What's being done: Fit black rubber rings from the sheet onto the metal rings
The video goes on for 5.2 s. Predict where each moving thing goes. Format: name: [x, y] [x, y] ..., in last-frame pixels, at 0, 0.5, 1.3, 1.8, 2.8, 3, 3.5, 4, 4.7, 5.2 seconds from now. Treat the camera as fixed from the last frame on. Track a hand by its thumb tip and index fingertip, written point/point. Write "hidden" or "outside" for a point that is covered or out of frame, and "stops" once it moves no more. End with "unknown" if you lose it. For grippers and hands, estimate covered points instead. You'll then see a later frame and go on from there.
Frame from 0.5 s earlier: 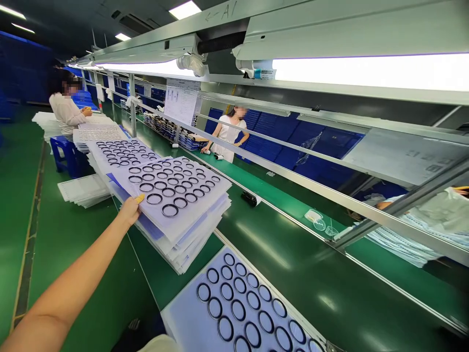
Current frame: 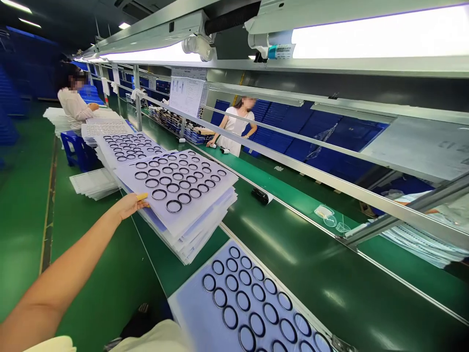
white sheet covered with rings: [176, 184] [190, 184] stops
bunch of shiny metal rings: hidden hidden outside outside [251, 338] [250, 337] [260, 345] outside outside outside
left hand: [149, 197]/[148, 197] [164, 241]/[163, 237] [208, 287]/[211, 290] [218, 298]/[218, 303] [231, 318]/[233, 322] [234, 308]/[234, 312] [253, 330]/[246, 327] outside/[263, 344] [264, 346]/[259, 319] outside

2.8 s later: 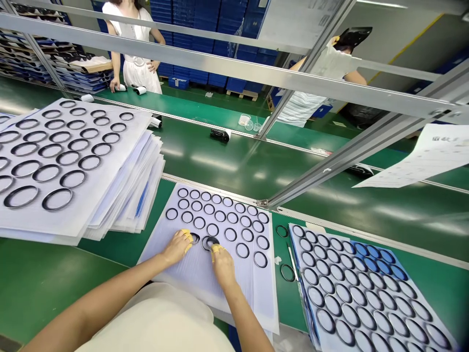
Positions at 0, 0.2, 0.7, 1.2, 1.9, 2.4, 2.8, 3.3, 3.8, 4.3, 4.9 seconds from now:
bunch of shiny metal rings: [210, 243] [210, 243] [212, 248] [203, 267] [211, 264] [213, 300] [218, 302] [217, 321] [216, 321] [222, 323] [220, 310]
left hand: [191, 245]/[194, 246] [189, 238]/[191, 240] [195, 252]/[193, 250] [204, 268]/[204, 255] [198, 263]/[200, 239] [199, 333]/[217, 274] [205, 314]/[220, 270] outside/[224, 279] [189, 349]/[225, 276] [192, 338]/[214, 270] [190, 322]/outside
right hand: [209, 252]/[211, 249] [203, 251]/[205, 248] [215, 243]/[210, 248] [212, 273]/[202, 270] [200, 273]/[201, 266] [197, 323]/[189, 335] [207, 330]/[191, 347] [214, 331]/[183, 329] [208, 328]/[183, 327] [203, 330]/[185, 324] [220, 309]/[217, 338]

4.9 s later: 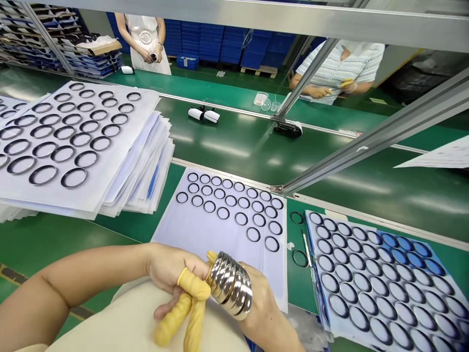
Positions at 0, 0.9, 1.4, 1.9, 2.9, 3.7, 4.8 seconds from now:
bunch of shiny metal rings: [230, 286] [233, 259] [238, 288] [245, 310] [235, 307] [226, 298] [244, 295]
left hand: [199, 294]/[210, 329] [213, 259]/[215, 298] [228, 298]/[219, 343] [232, 345]/outside [241, 299]/[233, 302] [229, 290]/[220, 292] [240, 283]/[245, 302]
right hand: [231, 285]/[227, 310] [237, 286]/[232, 264] [269, 319]/[219, 299] unknown

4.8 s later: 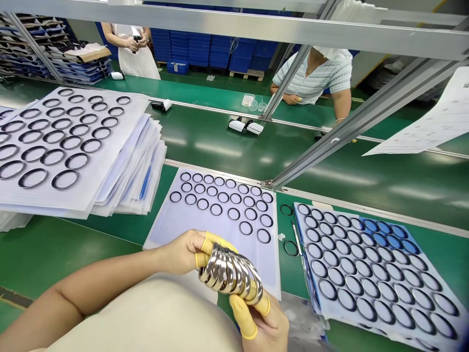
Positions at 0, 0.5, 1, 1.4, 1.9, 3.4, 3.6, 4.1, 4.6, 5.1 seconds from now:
bunch of shiny metal rings: [229, 273] [235, 274] [231, 264] [231, 260] [217, 257] [183, 232] [185, 233] [185, 241] [200, 246] [207, 248]
single shiny metal ring: hidden hidden [252, 281] [254, 279] [312, 273] [295, 268] stops
left hand: [224, 262]/[229, 279] [227, 261]/[230, 277] [228, 257]/[231, 270] [228, 255]/[233, 268] [219, 253]/[232, 264] [171, 232]/[175, 226] [161, 231]/[167, 228] [169, 248]/[173, 243] [185, 250]/[186, 249] [199, 251]/[198, 253]
right hand: [233, 292]/[227, 289] [237, 292]/[231, 288] [231, 289]/[226, 286] [234, 282]/[231, 290] [296, 266]/[292, 274] [186, 236]/[189, 247] [182, 239]/[189, 251] [191, 249]/[194, 256] [207, 254]/[207, 261] [215, 258]/[212, 263]

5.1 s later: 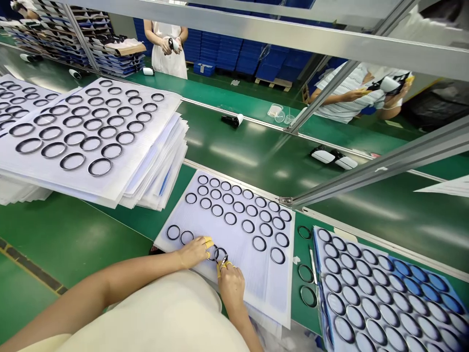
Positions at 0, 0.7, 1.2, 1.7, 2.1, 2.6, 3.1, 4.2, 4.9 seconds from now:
bunch of shiny metal rings: [221, 256] [211, 248] stops
bunch of shiny metal rings: hidden hidden [279, 251] [282, 242] [286, 239] [270, 229] [261, 237] [239, 257] [257, 300]
left hand: [209, 257]/[208, 258] [206, 237]/[210, 234] [189, 203]/[189, 199] [201, 206]/[202, 207] [206, 206]/[207, 206] [219, 215]/[219, 212] [238, 219]/[231, 226] [236, 268]/[236, 240] [234, 321]/[261, 262]
right hand: [225, 267]/[221, 272] [252, 283]/[247, 276] [277, 257]/[275, 255] [274, 246]/[277, 245] [281, 242]/[285, 241] [265, 230]/[267, 229] [263, 239]/[259, 239] [236, 273]/[226, 266] [244, 326]/[227, 307]

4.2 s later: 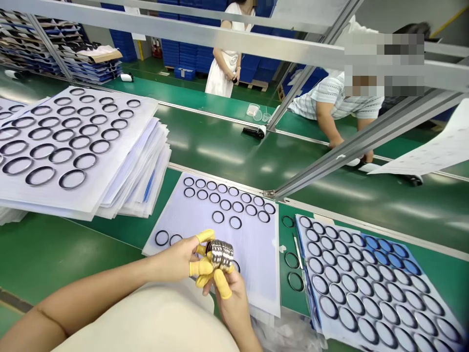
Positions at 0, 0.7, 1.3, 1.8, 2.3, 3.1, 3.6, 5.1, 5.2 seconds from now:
bunch of shiny metal rings: [220, 254] [231, 292] [235, 311] [237, 312] [231, 307] [226, 263] [236, 294] [231, 300] [231, 302]
left hand: [215, 265]/[218, 238] [210, 316]/[234, 255] [206, 331]/[231, 261] [211, 296]/[223, 264] [204, 321]/outside [210, 262]/[214, 298] [229, 311]/outside [234, 296]/[227, 304] [231, 294]/[225, 310]
right hand: [216, 270]/[208, 265] [218, 319]/[202, 304] [213, 318]/[204, 303] [221, 316]/[206, 307] unknown

